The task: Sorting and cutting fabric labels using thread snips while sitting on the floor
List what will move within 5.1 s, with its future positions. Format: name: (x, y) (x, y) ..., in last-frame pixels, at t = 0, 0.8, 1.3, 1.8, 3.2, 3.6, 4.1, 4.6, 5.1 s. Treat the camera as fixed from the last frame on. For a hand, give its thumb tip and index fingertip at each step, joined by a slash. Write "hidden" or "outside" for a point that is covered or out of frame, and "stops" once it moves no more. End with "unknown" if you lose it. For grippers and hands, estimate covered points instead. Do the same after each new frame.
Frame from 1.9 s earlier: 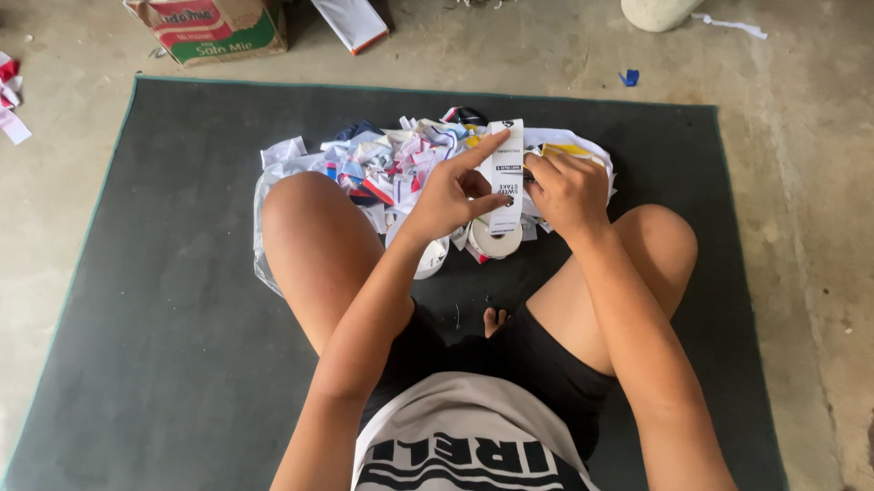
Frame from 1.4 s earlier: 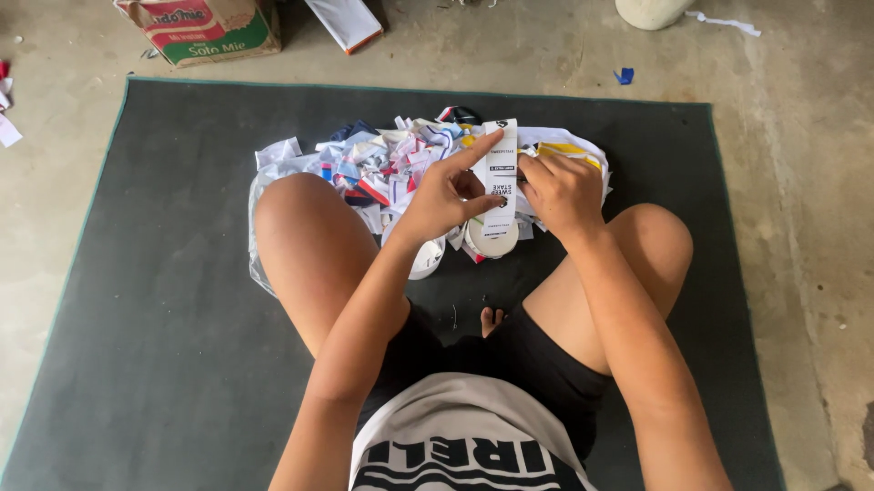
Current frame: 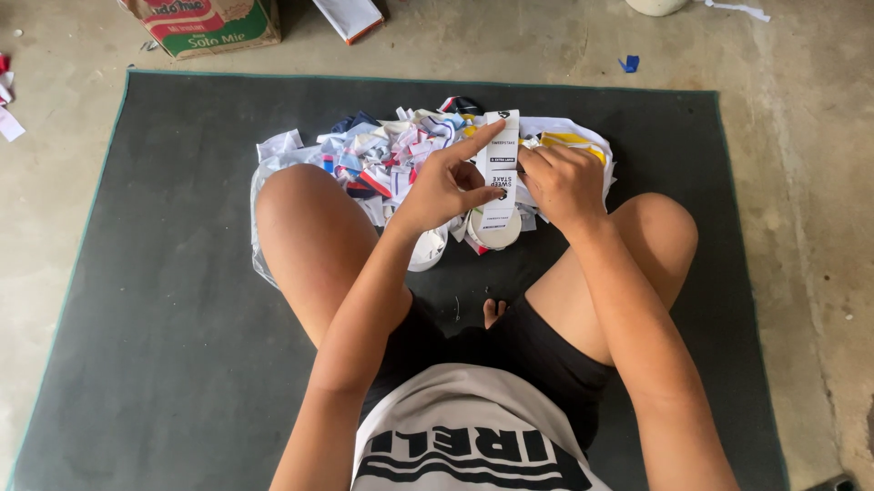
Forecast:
black thread snips: hidden hidden hidden hidden (552, 153) (579, 139) (590, 128) (589, 133) (600, 137)
long white printed label ribbon: (503, 135) (504, 136) (504, 138) (504, 139) (503, 139) (523, 149) (520, 159) (521, 166) (532, 170)
white printed fabric label: (500, 196) (500, 199) (501, 199) (498, 197) (496, 198) (487, 197) (450, 176) (418, 214) (421, 237)
left hand: (496, 193)/(499, 128) (501, 194)/(504, 123) (497, 195)/(500, 132) (499, 196)/(505, 130) (496, 196)/(503, 126) (486, 195)/(491, 139) (449, 168)/(447, 150) (418, 214)/(419, 208) (414, 229)/(410, 210)
right hand: (527, 158)/(520, 155) (527, 158)/(520, 158) (528, 157)/(519, 156) (527, 159)/(521, 163) (519, 172)/(510, 146) (547, 148)/(544, 128) (562, 130)/(559, 118) (559, 137)/(558, 126) (571, 139)/(570, 128)

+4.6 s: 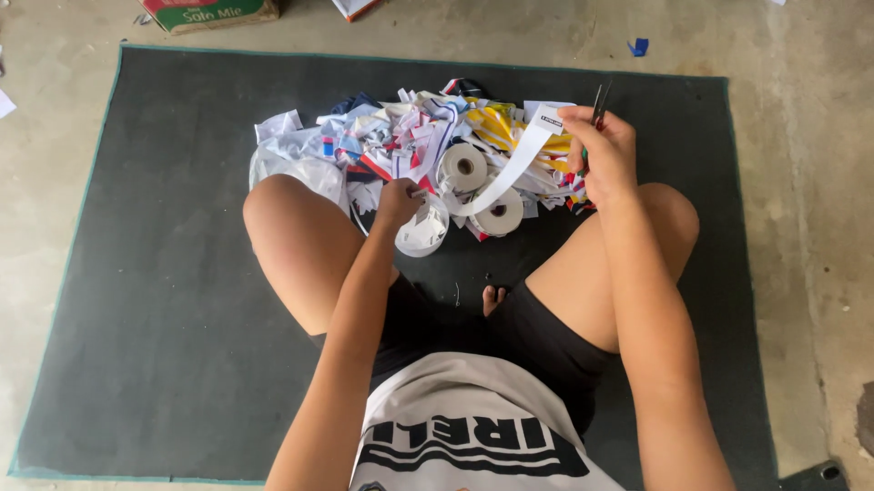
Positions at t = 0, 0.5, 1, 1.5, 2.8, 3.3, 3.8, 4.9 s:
black thread snips: (597, 116) (608, 120) (586, 120) (545, 140) (523, 222) (528, 228) (522, 223) (530, 187)
long white printed label ribbon: (526, 150) (537, 153) (521, 153) (497, 163) (509, 102) (510, 99) (464, 83) (503, 139)
white printed fabric label: (419, 198) (422, 222) hidden hidden hidden hidden hidden hidden
white printed fabric label: hidden hidden hidden hidden (506, 207) (517, 202) (511, 215) (496, 176)
left hand: (419, 198)/(420, 192) (415, 214)/(411, 194) (441, 193)/(435, 167) (497, 160)/(493, 120) outside unknown
right hand: (566, 119)/(565, 108) (579, 122)/(578, 111) (556, 126)/(555, 113) (520, 160)/(513, 145) (515, 245)/(522, 241) (522, 249)/(547, 242) (512, 241)/(522, 232) (509, 213)/(499, 195)

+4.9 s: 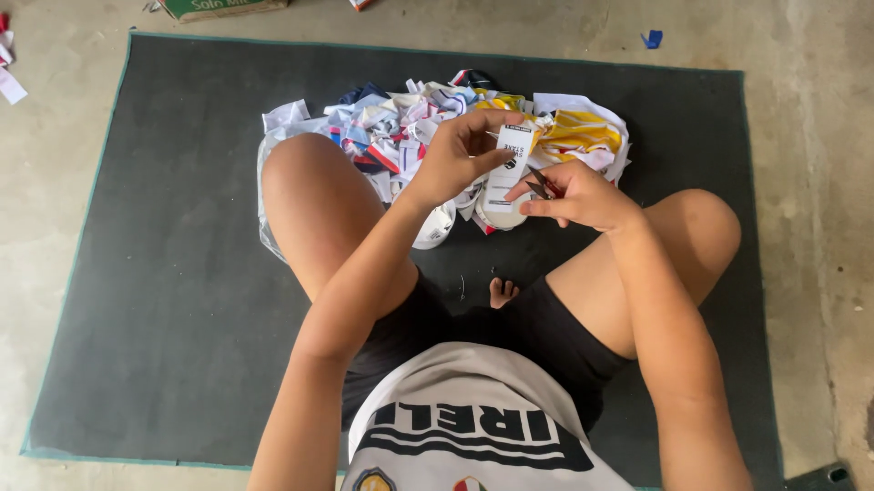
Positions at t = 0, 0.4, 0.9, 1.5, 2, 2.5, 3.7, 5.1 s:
black thread snips: (541, 185) (552, 144) (557, 142) (544, 152) hidden hidden hidden hidden
long white printed label ribbon: (515, 136) (512, 118) (505, 107) (514, 114) (518, 124) (521, 132) stops
white printed fabric label: (507, 175) (504, 173) (505, 161) (511, 172) (514, 183) (516, 189) stops
left hand: (512, 156)/(517, 116) (505, 156)/(510, 104) (505, 148)/(511, 101) (516, 164)/(517, 109) (518, 177)/(524, 116) (519, 184)/(529, 120) stops
right hand: (519, 212)/(509, 193) (547, 162)/(550, 131) (546, 149)/(546, 114) (535, 155)/(536, 123) (543, 146)/(540, 129) (545, 143)/(536, 137) (548, 142)/(538, 142) (548, 147)/(531, 144)

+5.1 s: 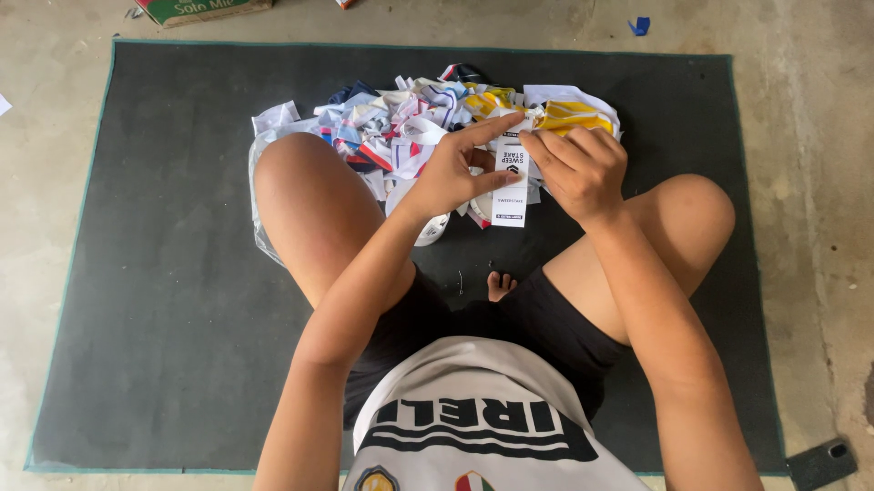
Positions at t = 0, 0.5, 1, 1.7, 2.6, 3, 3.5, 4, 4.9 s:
black thread snips: hidden hidden hidden hidden (558, 125) (523, 144) (545, 135) (529, 139) (520, 140)
long white printed label ribbon: (511, 125) (511, 126) (509, 127) (512, 129) (507, 117) (499, 128) (488, 128) (491, 127) (487, 119)
white printed fabric label: (511, 184) (510, 186) (510, 188) (513, 190) (502, 182) (490, 184) (436, 208) hidden hidden
left hand: (517, 179)/(520, 116) (516, 180)/(521, 116) (518, 181)/(523, 118) (519, 183)/(524, 121) (507, 175)/(512, 108) (496, 178)/(504, 120) (437, 192)/(440, 173) (429, 217)/(428, 211) (468, 127)/(466, 113)
right hand: (538, 137)/(521, 135) (537, 138)/(521, 135) (533, 140)/(520, 136) (534, 141)/(518, 137) (542, 138)/(549, 109) (511, 154)/(513, 123) (534, 135)/(540, 115) (518, 142)/(521, 121) (499, 146)/(509, 121)

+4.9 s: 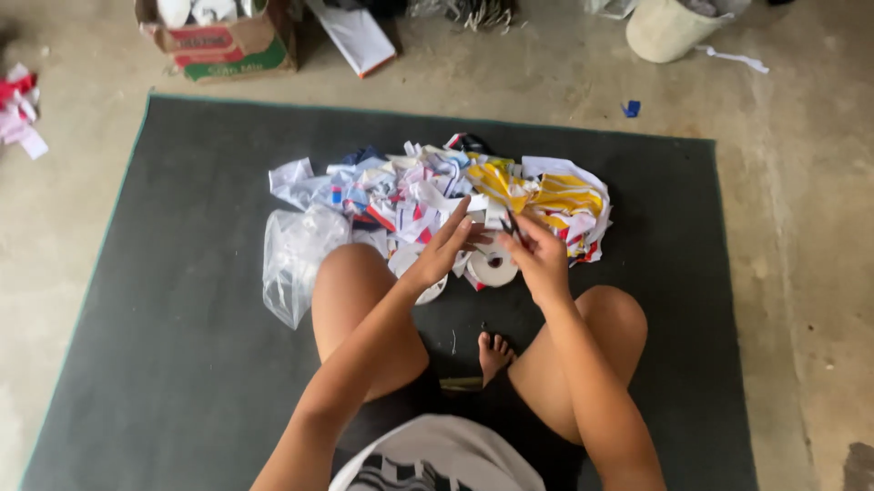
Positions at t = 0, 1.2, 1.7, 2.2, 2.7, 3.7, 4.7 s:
black thread snips: (515, 229) (508, 215) (493, 222) (501, 224) (510, 219) hidden hidden
long white printed label ribbon: (486, 209) (464, 184) (472, 192) (468, 198) (470, 197) (478, 205) (479, 206)
white printed fabric label: hidden (468, 221) (474, 231) (471, 240) (471, 240) (478, 249) (480, 252)
left hand: (468, 218)/(468, 198) (463, 238)/(463, 186) (471, 249)/(474, 193) (471, 238)/(470, 201) (472, 239)/(472, 200) (481, 247)/(479, 205) (483, 251)/(480, 205)
right hand: (496, 234)/(506, 211) (491, 216)/(497, 194) (487, 230)/(483, 205) (490, 234)/(490, 208) (499, 226)/(501, 202) (503, 215)/(493, 214) (505, 217)/(494, 219)

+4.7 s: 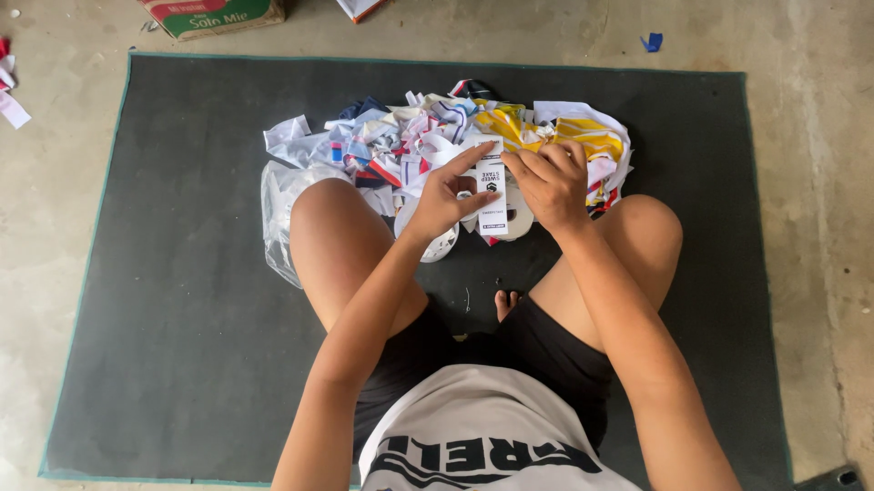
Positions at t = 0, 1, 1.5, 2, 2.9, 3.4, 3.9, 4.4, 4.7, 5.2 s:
black thread snips: hidden hidden hidden hidden hidden hidden hidden (521, 158) (520, 166) (564, 149)
right hand: (519, 152)/(506, 156) (517, 155)/(504, 158) (519, 158)/(501, 158) (517, 159)/(500, 161) (512, 163)/(496, 163) (511, 166)/(494, 164) (509, 161)/(495, 159) (513, 173)/(513, 146) (511, 176)/(510, 149) (552, 141)/(559, 124)

